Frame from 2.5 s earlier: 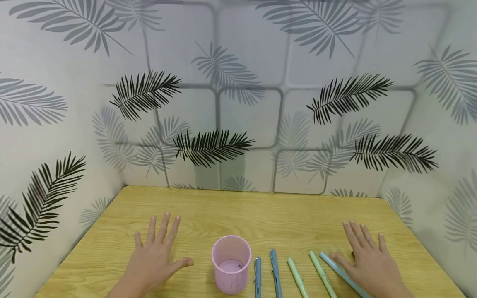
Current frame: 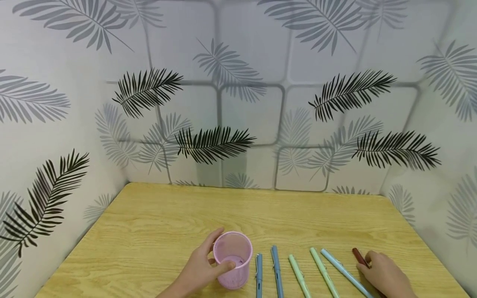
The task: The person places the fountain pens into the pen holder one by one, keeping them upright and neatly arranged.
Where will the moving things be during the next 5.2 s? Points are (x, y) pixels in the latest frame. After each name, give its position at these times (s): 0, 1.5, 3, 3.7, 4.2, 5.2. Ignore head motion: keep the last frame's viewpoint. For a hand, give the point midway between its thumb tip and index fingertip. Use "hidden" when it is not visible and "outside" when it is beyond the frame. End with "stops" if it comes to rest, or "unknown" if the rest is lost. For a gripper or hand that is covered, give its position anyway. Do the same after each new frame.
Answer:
dark red fountain pen: (367, 271) (364, 262) (337, 238) (317, 229) (295, 228) (269, 227)
right hand: (351, 257) (346, 242) (327, 223) (309, 218) (292, 217) (272, 217)

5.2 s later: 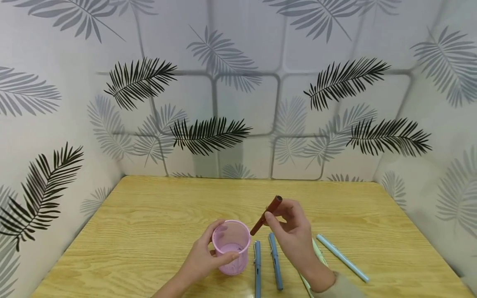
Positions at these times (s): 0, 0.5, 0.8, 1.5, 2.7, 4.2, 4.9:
dark red fountain pen: (266, 215) (254, 216) (251, 223) (248, 232) (229, 236) stops
right hand: (269, 206) (257, 206) (253, 211) (250, 219) (262, 222) (294, 222) (312, 221)

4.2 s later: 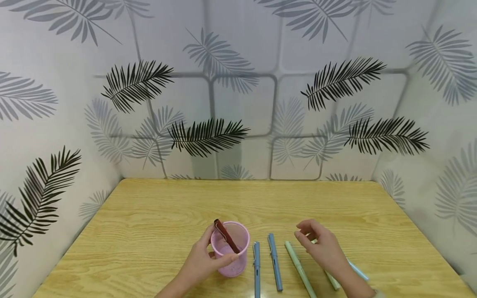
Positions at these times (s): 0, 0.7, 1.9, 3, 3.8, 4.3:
light blue fountain pen: (356, 269) (356, 269) (356, 269) (329, 249) (328, 243) (327, 235)
right hand: (292, 223) (311, 222) (324, 239) (326, 245) (326, 240) (323, 231)

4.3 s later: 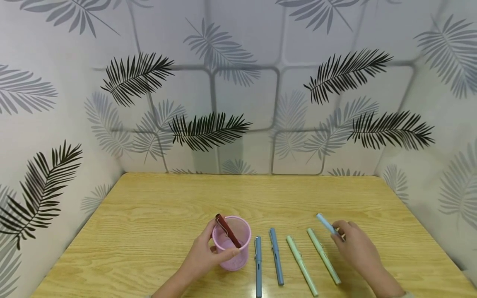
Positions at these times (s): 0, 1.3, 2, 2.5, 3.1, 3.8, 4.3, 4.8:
light blue fountain pen: (334, 233) (313, 223) (299, 218) (287, 213) (272, 213) (258, 208) (251, 214) (246, 223)
right hand: (325, 226) (304, 216) (292, 209) (282, 205) (269, 205) (257, 204) (250, 207) (248, 214)

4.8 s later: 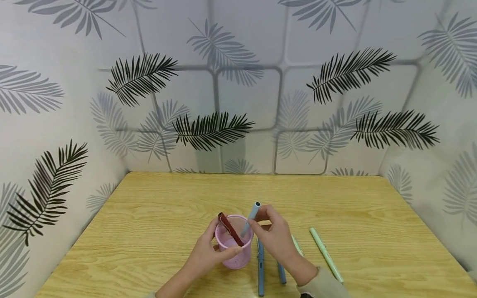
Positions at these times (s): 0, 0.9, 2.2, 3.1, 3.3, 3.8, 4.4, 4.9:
light blue fountain pen: (249, 222) (235, 226) stops
right hand: (251, 212) (251, 218) (269, 220) (283, 220) (288, 222) (299, 223) (310, 226) (314, 233)

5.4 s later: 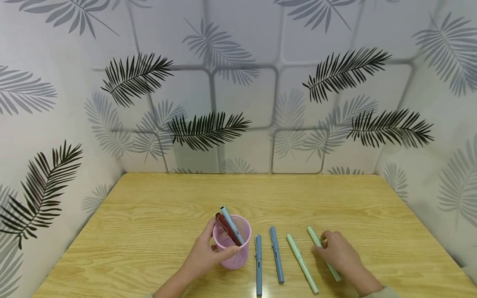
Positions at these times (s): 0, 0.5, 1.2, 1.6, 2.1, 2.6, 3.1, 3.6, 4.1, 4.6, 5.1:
pale green fountain pen: (323, 252) (322, 252) (318, 243) (318, 234) (314, 230) (310, 223) (298, 218) (285, 211) (272, 214) (260, 209) (253, 216)
right hand: (312, 237) (310, 239) (310, 233) (308, 225) (305, 220) (301, 214) (291, 208) (280, 205) (269, 205) (257, 202) (251, 207)

